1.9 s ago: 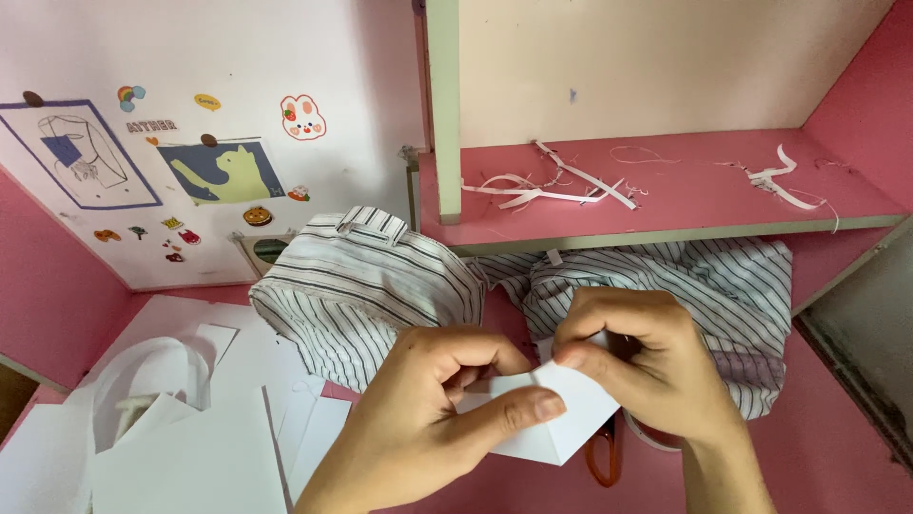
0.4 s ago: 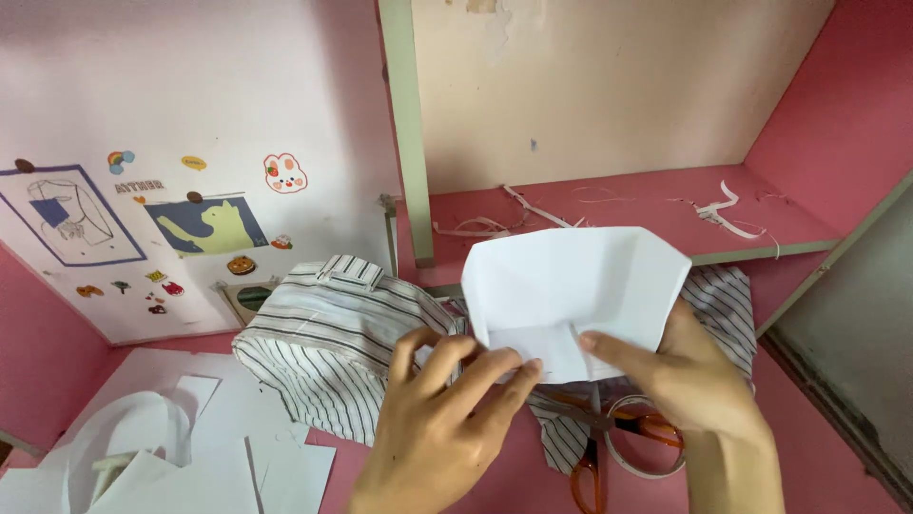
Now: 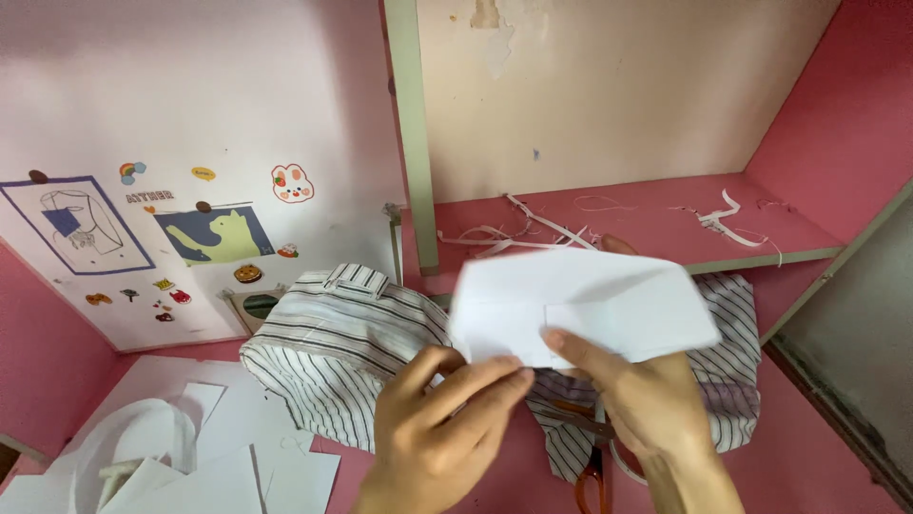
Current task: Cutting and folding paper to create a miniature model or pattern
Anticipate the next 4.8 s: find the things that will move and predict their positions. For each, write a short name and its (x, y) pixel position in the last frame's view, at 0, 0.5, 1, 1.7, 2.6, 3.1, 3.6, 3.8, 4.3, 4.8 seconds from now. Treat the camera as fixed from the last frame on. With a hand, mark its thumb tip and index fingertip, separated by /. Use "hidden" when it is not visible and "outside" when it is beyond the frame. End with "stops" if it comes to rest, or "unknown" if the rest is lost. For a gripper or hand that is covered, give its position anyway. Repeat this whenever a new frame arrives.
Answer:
folded white paper pocket: (578, 306) (566, 350) (553, 349) (570, 344) (528, 397) (524, 414) (515, 457) (536, 422) (539, 337) (465, 309)
left hand: (503, 367)/(523, 373) (484, 360)/(455, 308) (499, 364)/(482, 337) (556, 401)/(524, 348) outside/(476, 346) (474, 357)/(512, 312) (471, 473)/(483, 310) (488, 417)/(474, 305) (524, 404)/(463, 333) (400, 339)/(391, 306)
right hand: (553, 334)/(605, 245) (523, 350)/(532, 307) (528, 334)/(538, 373) (623, 334)/(578, 299) (544, 357)/(491, 343) (561, 312)/(494, 350) (550, 319)/(467, 370) (570, 318)/(493, 337) (588, 316)/(556, 301) (618, 458)/(609, 429)

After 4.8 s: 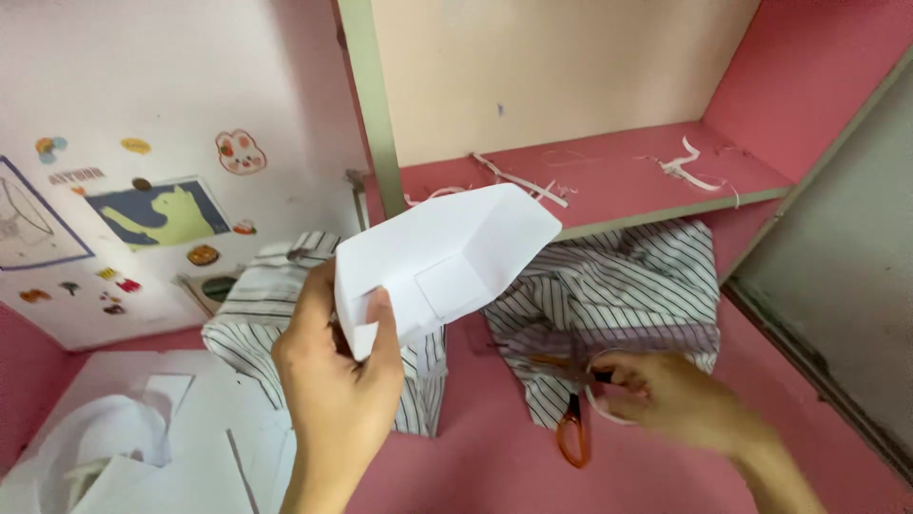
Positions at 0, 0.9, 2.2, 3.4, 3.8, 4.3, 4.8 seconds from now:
folded white paper pocket: (439, 264) (434, 278) (305, 236) (415, 279) stops
orange-handled scissors: (578, 393) (588, 393) (535, 361) (529, 367) (528, 371) (522, 371) (519, 370)
left hand: (374, 299)/(362, 267) (352, 315)/(352, 277) (320, 293)/(305, 279) (338, 307)/(329, 284) (350, 300)/(342, 291) stops
right hand: (595, 398)/(585, 374) (592, 425)/(589, 359) (578, 405)/(496, 341) (527, 414)/(506, 356) (527, 414)/(508, 352) (521, 418)/(503, 348) (517, 413)/(498, 352)

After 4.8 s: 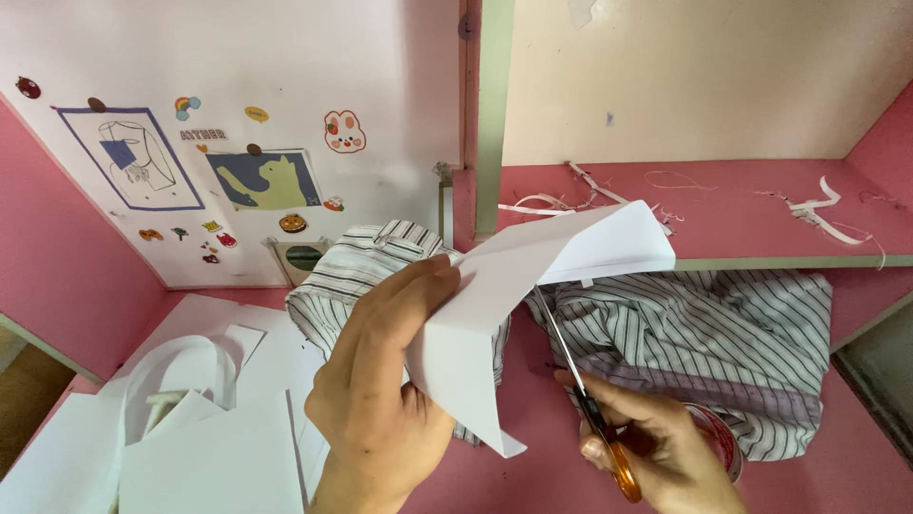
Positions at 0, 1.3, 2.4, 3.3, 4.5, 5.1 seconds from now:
folded white paper pocket: (514, 286) (610, 332) (625, 309) (585, 310) (589, 352) (393, 293)
orange-handled scissors: (586, 400) (718, 377) (715, 368) (693, 365) (712, 369) (601, 450)
left hand: (447, 298)/(442, 281) (522, 347)/(539, 302) (602, 366)/(526, 258) (636, 388)/(643, 382) (563, 415)/(553, 364) (417, 350)/(405, 333)
right hand: (578, 445)/(565, 374) (641, 386)/(689, 380) (653, 387)/(687, 331) (643, 376)/(646, 350) (666, 396)/(686, 343) (595, 513)/(570, 445)

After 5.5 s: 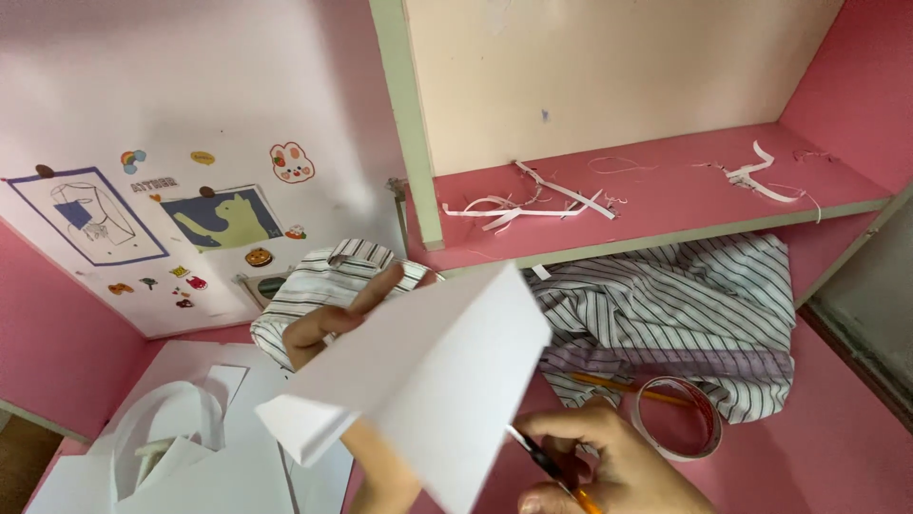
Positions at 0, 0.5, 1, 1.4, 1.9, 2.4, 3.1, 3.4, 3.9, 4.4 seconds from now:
folded white paper pocket: (421, 378) (392, 367) (413, 360) (404, 360) (392, 360) (394, 294) (407, 290) (436, 256) (451, 263) (447, 247)
orange-handled scissors: (549, 468) (518, 455) (519, 467) (513, 462) (509, 460) (563, 399) (519, 432) (470, 468) stops
left hand: (349, 344)/(360, 339) (357, 343)/(359, 334) (378, 351)/(353, 341) (348, 349)/(347, 335) (356, 367)/(361, 358) (371, 301)/(350, 261) (346, 303)/(381, 290) (374, 327)/(398, 300) (408, 338)/(409, 318) (349, 326)/(264, 226)
right hand: (507, 498)/(531, 481) (483, 498)/(474, 454) (474, 501)/(489, 477) (474, 494)/(466, 452) (478, 501)/(465, 455) (559, 438)/(554, 372) (402, 404)/(413, 330) (439, 355)/(452, 280) (422, 398)/(442, 316) (448, 364)/(479, 287)

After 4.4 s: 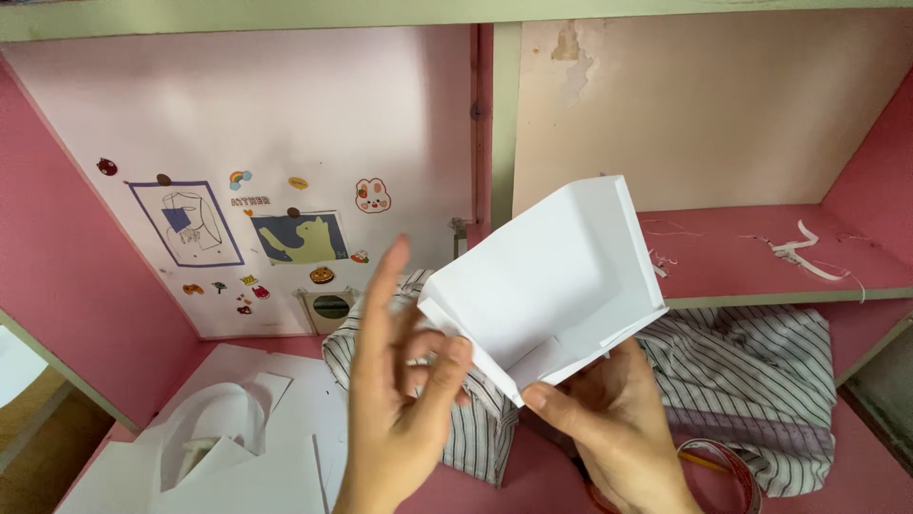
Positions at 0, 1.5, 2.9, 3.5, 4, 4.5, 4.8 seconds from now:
folded white paper pocket: (545, 286) (508, 293) (474, 310) (465, 297) (496, 312) (542, 361) (548, 373)
left hand: (465, 342)/(396, 250) (553, 382)/(553, 400) (531, 386)/(476, 382) (534, 379)/(485, 418) (489, 386)/(492, 401) (448, 330)/(448, 314) (469, 332)/(472, 316)
right hand: (532, 390)/(560, 324) (563, 369)/(558, 294) (548, 382)/(541, 326) (547, 395)/(549, 356) (594, 369)/(599, 340) (627, 376)/(623, 347) (622, 382)/(619, 362)

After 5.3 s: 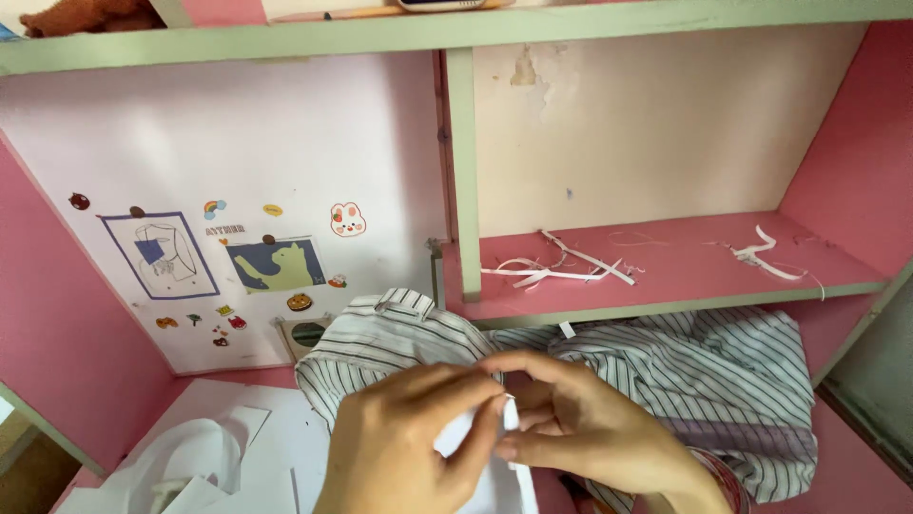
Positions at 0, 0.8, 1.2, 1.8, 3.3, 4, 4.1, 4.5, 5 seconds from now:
folded white paper pocket: (492, 464) (499, 473) (516, 472) (524, 472) (594, 394) (448, 399) (368, 437) (390, 480) (398, 482)
left hand: (498, 396)/(501, 400) (497, 413)/(512, 395) (498, 412)/(500, 381) (495, 409)/(500, 387) outside/(511, 316) (496, 513)/(322, 320) outside/(250, 369) outside/(311, 447) outside/(330, 456)
right hand: (497, 451)/(470, 374) (495, 452)/(490, 367) (507, 436)/(502, 380) (517, 410)/(503, 375) (596, 308)/(553, 303) (571, 332)/(551, 325) (517, 350)/(513, 343) (496, 365)/(503, 339) (512, 383)/(479, 377)

